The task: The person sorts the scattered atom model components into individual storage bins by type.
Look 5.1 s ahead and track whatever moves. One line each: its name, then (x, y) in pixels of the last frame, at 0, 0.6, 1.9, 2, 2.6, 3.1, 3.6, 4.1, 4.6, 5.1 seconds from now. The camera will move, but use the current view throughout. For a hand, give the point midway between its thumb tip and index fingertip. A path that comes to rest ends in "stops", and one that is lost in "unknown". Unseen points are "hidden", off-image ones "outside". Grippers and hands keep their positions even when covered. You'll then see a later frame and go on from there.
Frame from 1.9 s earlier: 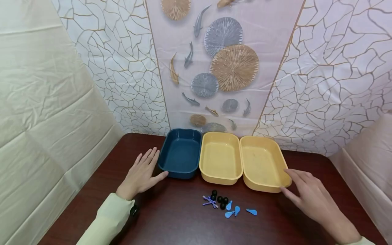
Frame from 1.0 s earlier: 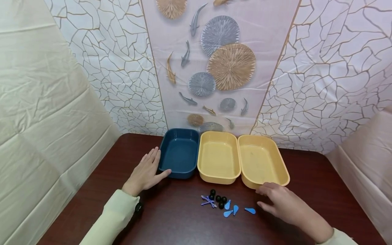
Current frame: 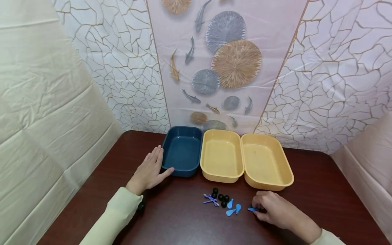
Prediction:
blue teardrop-shaped piece: (252, 210) (251, 207) (228, 167) (224, 165) (201, 155) (187, 155) (183, 156) (183, 164) stops
right hand: (257, 211) (258, 207) (234, 169) (230, 166) (208, 156) (192, 156) (188, 157) (194, 153) (211, 151) (234, 168)

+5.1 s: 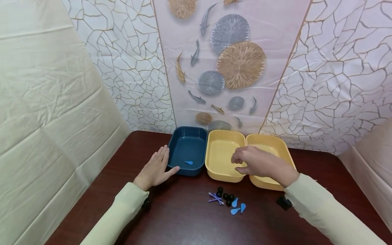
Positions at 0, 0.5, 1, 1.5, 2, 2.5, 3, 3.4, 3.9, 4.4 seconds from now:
blue teardrop-shaped piece: (243, 207) (243, 207) (243, 207) (242, 207) (241, 205) (242, 194) (236, 177) (226, 165) (210, 154) (198, 149)
right hand: (238, 167) (246, 192) (248, 206) (248, 207) (250, 205) (252, 194) (244, 177) (234, 167) (217, 156) (205, 151)

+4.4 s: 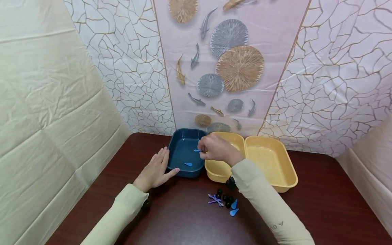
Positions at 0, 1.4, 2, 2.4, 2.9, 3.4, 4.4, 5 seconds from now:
blue teardrop-shaped piece: (198, 150) (190, 160) stops
blue teardrop-shaped piece: (234, 205) (234, 205) (234, 205) (234, 205) (234, 204) (236, 206) (230, 188) (212, 170)
right hand: (205, 153) (210, 160) (234, 188) (240, 199) (240, 202) (243, 204) (240, 186) (220, 168)

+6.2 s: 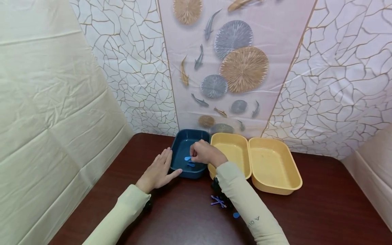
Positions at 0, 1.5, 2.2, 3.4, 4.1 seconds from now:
blue teardrop-shaped piece: (188, 159) (191, 168) stops
right hand: (196, 157) (205, 158) (232, 188) (245, 215) (243, 209)

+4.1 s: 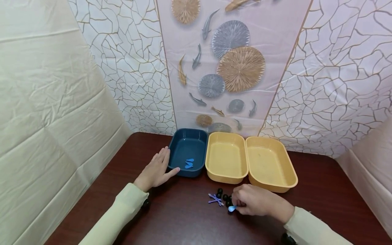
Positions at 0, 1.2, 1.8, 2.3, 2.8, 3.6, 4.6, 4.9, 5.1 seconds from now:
blue teardrop-shaped piece: (232, 208) (206, 164) (194, 155) (192, 155) (193, 163) stops
right hand: (240, 207) (214, 165) (201, 155) (198, 156) (199, 155) (218, 175) (235, 198) stops

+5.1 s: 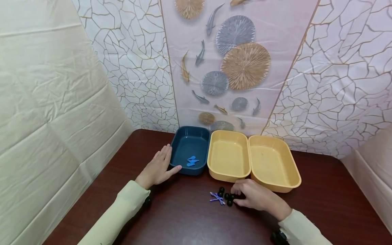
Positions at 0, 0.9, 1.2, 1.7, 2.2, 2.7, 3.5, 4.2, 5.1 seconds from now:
black atom ball: (233, 197) (237, 181) (238, 170) (235, 165) (231, 164) (230, 170) stops
black atom ball: (230, 203) (230, 203) (230, 203) (230, 203) (230, 203) (230, 203) (230, 203) (231, 205) (236, 192)
right hand: (236, 197) (241, 181) (242, 171) (237, 166) (233, 165) (234, 165) (236, 197) (234, 205) (238, 193)

